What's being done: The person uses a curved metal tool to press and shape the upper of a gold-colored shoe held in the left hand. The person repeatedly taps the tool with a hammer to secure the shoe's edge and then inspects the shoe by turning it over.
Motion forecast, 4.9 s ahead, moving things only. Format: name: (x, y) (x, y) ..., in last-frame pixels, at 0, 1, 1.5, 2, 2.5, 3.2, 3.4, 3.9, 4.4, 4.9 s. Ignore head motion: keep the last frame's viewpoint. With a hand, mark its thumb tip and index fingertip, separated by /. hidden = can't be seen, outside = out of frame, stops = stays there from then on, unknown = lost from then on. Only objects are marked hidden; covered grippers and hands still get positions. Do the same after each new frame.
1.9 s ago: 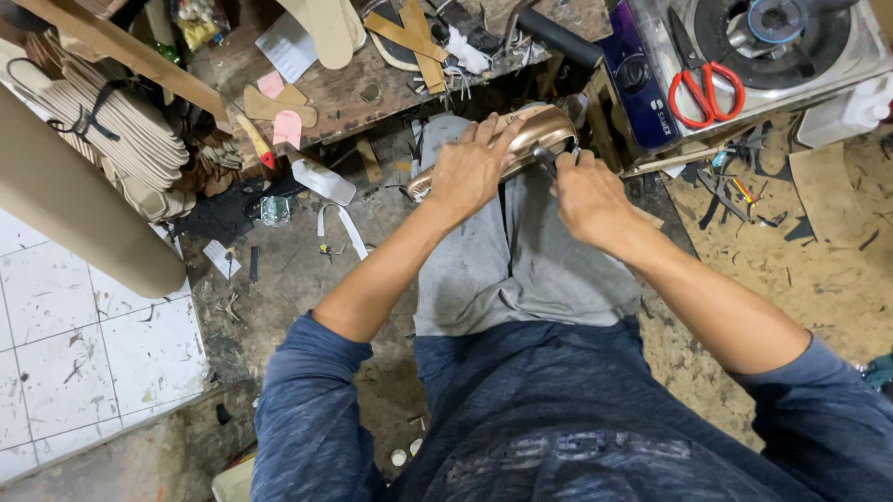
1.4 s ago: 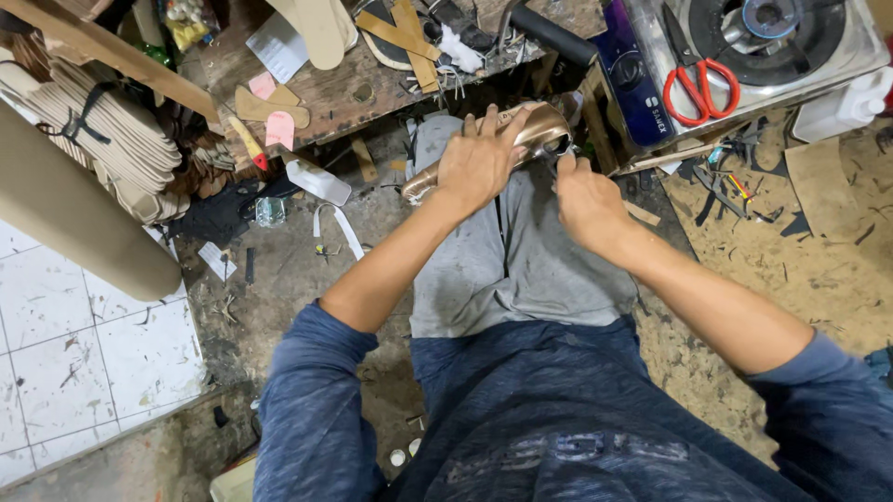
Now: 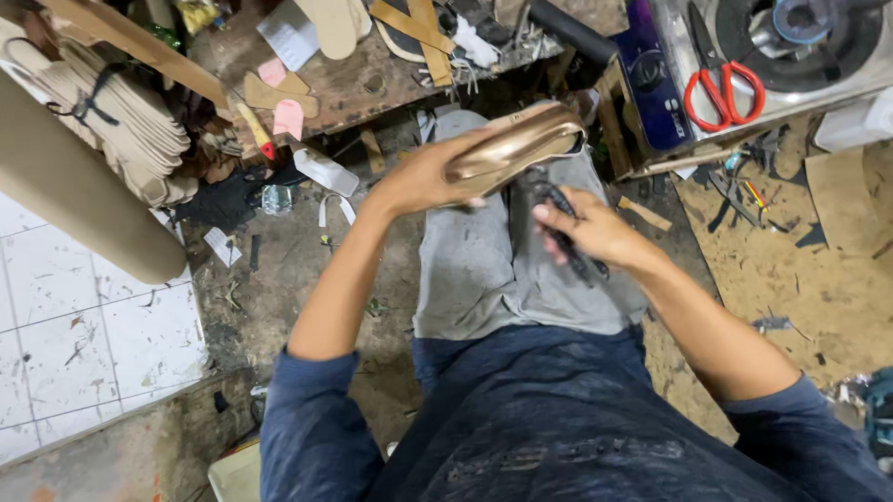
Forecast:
gold shoe on a wooden last: (511, 146) (516, 150) (513, 148) (515, 147) (519, 146) (521, 145) (518, 149) (522, 153) (524, 163) (532, 159)
dark metal lasting pincers: (565, 223) (499, 217) (494, 213) (498, 210) (504, 208) (508, 207) (508, 283) (529, 329) stops
black-handled hammer with a curved metal head: (561, 27) (561, 27) (561, 27) (561, 27) (561, 27) (561, 27) (561, 27) (562, 21) (555, 77) (544, 172)
left hand: (481, 205)/(492, 130) (468, 210)/(483, 154) (464, 182)/(472, 146) (475, 180)/(479, 140) (482, 179)/(484, 134) (489, 178)/(487, 136) (490, 173)/(489, 128) (492, 215)/(485, 141) (482, 207)/(482, 155) (490, 201)/(488, 152)
right hand: (535, 212)/(538, 222) (491, 229)/(502, 218) (503, 225)/(508, 211) (510, 223)/(516, 213) (509, 221)/(523, 210) (506, 222)/(519, 217) (508, 300)/(510, 292) (573, 24)/(580, 10) unknown

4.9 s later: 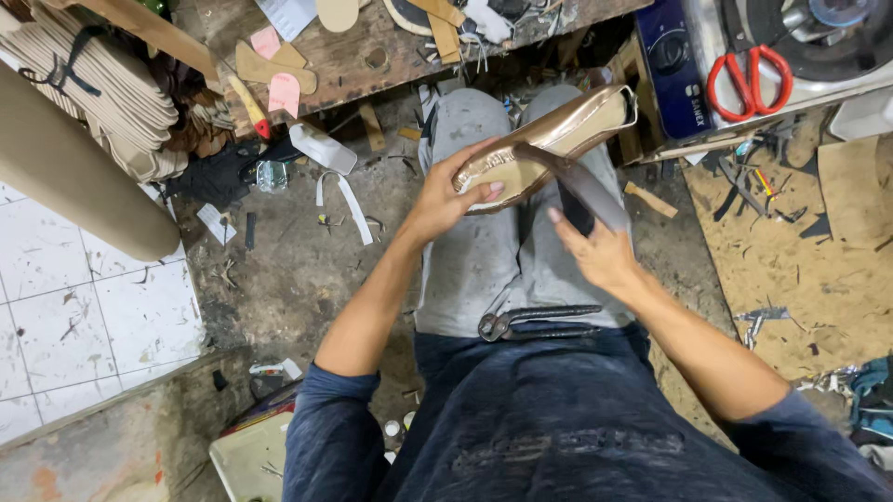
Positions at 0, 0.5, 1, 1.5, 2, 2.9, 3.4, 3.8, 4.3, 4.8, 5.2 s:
gold shoe on a wooden last: (544, 148) (546, 149) (544, 148) (540, 146) (539, 147) (545, 145) (526, 132) (524, 138) (480, 136) (500, 161) (514, 192)
black-handled hammer with a curved metal head: (575, 188) (592, 205) (572, 189) (613, 174) (680, 168) (523, 217) outside outside outside stops
left hand: (498, 192)/(497, 139) (499, 193)/(497, 144) (497, 192)/(496, 146) (496, 189)/(497, 147) (493, 190)/(494, 146) (490, 192)/(496, 150) (450, 170)/(464, 119) (439, 175)/(454, 129) (431, 145)/(508, 125) (453, 160)/(534, 143) (494, 224)/(460, 178)
right hand: (564, 212)/(570, 191) (549, 226)/(560, 210) (556, 218)/(568, 211) (604, 199)/(611, 195) (631, 174)/(639, 155) (516, 229)/(532, 201) (599, 8)/outside (584, 11)/outside (495, 251)/(516, 181) (554, 265)/(562, 226) (550, 221)/(552, 180)

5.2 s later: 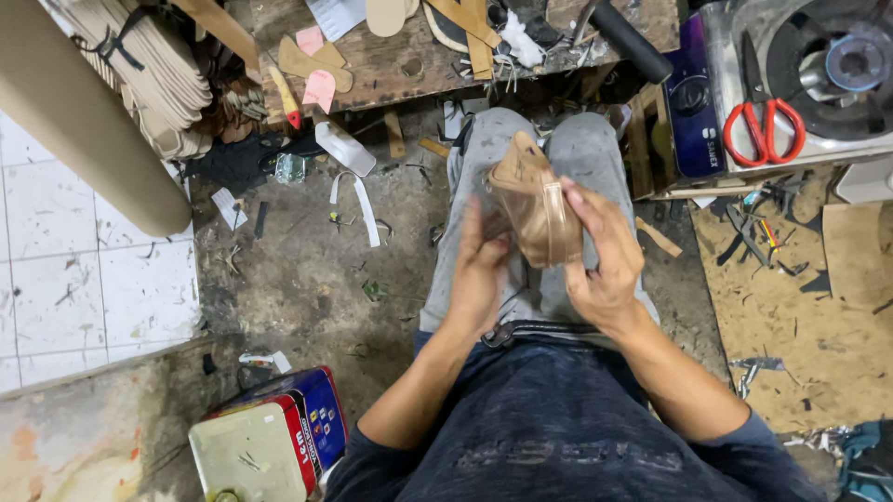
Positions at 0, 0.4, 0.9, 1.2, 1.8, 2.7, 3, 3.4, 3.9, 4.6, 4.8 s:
gold shoe on a wooden last: (533, 202) (554, 171) (557, 221) (575, 219) (566, 229) (568, 233) (608, 218) outside outside (577, 160) (558, 114)
left hand: (510, 231)/(481, 185) (553, 208)/(551, 121) (576, 186)/(537, 101) (574, 165)/(561, 93) (586, 240)/(581, 165) (586, 215)/(568, 142) (595, 201)/(582, 127) (521, 209)/(533, 194) (520, 205)/(529, 191) (600, 143)/(559, 59) (572, 161)/(535, 57)
right hand: (565, 233)/(573, 192) (553, 208)/(577, 134) (612, 241)/(525, 234) (617, 233)/(541, 230) (581, 212)/(569, 159) (605, 252)/(593, 175) (659, 258)/(587, 228) (889, 81)/outside (862, 112)/outside (624, 192)/(606, 130) (577, 183)/(610, 91)

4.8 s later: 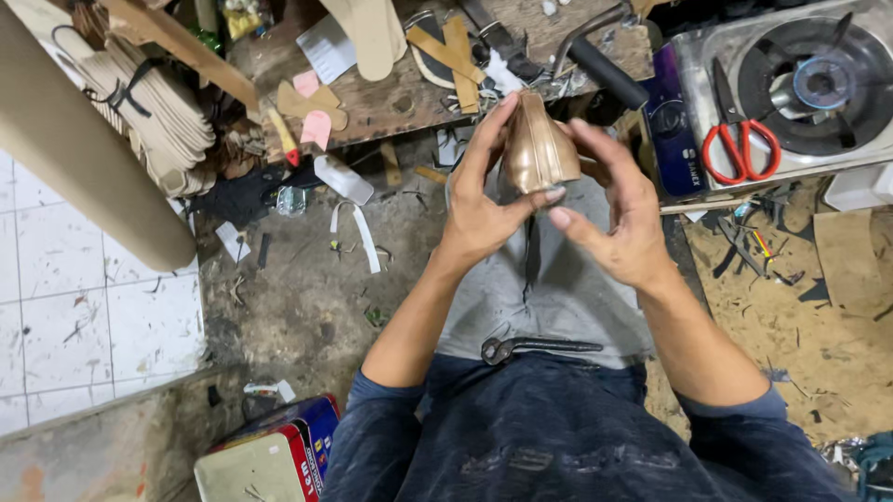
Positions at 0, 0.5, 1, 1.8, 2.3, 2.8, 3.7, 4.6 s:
gold shoe on a wooden last: (534, 151) (504, 170) (536, 246) (542, 262) (539, 257) stops
dark metal lasting pincers: (536, 349) (536, 349) (568, 331) (597, 264) (580, 236) (587, 222) stops
left hand: (552, 192)/(509, 101) (526, 202)/(472, 123) (534, 243)/(533, 176) (556, 178)/(568, 209) (549, 164)/(562, 194) (550, 161)/(557, 188) (547, 164)/(555, 188) (541, 161)/(554, 190)
right hand: (556, 213)/(581, 128) (535, 250)/(548, 229) (552, 324)/(555, 319) (588, 290)/(596, 274) (610, 258)/(604, 239) (617, 237)/(621, 232) (620, 240)/(617, 229) (617, 242)/(612, 232)

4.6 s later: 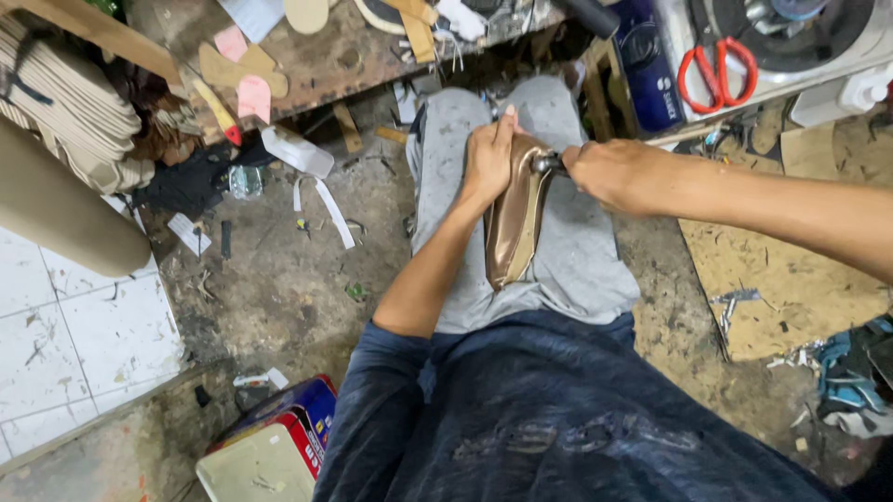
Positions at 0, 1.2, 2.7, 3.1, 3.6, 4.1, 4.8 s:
gold shoe on a wooden last: (515, 212) (514, 208) (469, 145) (463, 154) (458, 160) (458, 162) (446, 159)
dark metal lasting pincers: (568, 165) (579, 179) (512, 187) (500, 197) (482, 203) (478, 205) (486, 241)
left hand: (511, 109)/(527, 139) (507, 104)/(529, 135) (406, 72)/(444, 120) (389, 90)/(424, 133) (379, 108)/(417, 148) (381, 113)/(415, 152) (339, 116)/(375, 146)
right hand: (599, 189)/(592, 179) (561, 195)/(579, 189) (514, 213)/(536, 195) (501, 220)/(509, 196) (492, 226)/(505, 207) (486, 232)/(509, 216) (484, 271)/(490, 257)

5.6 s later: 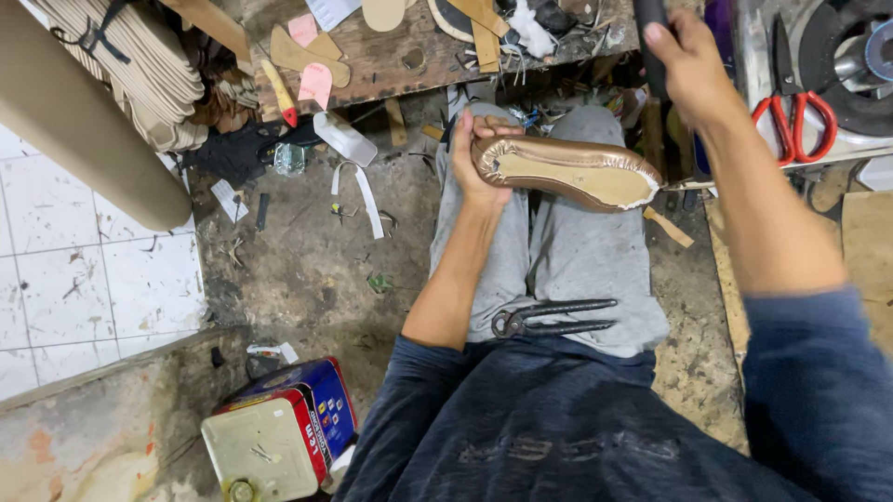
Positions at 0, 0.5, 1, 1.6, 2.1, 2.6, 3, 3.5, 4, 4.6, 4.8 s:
gold shoe on a wooden last: (565, 172) (569, 168) (569, 170) (569, 171) (568, 168) (570, 169) (563, 173) (562, 198) (546, 200) (550, 207) (544, 208)
black-handled hammer with a curved metal head: (652, 35) (660, 289) (549, 217) (545, 238) (590, 234) (564, 217) (664, 189) (759, 231) (723, 205) (796, 239) (692, 190)
left hand: (464, 113)/(484, 137) (469, 115)/(489, 136) (466, 116)/(487, 133) (462, 120)/(486, 135) (466, 117)/(488, 133) (465, 120)/(489, 133) (507, 162)/(494, 129) (613, 201)/(610, 111) (599, 196)/(591, 121) (596, 201)/(590, 131) (594, 201)/(591, 134)
right hand: (635, 33)/(644, 22) (561, 225)/(573, 215) (545, 215)/(558, 196) (547, 229)/(558, 214) (559, 224)/(569, 217) (563, 214)/(572, 200) (620, 182)/(632, 164) (659, 216)/(662, 213) (630, 210)/(641, 191) (645, 218)/(660, 204) (625, 219)/(640, 208)

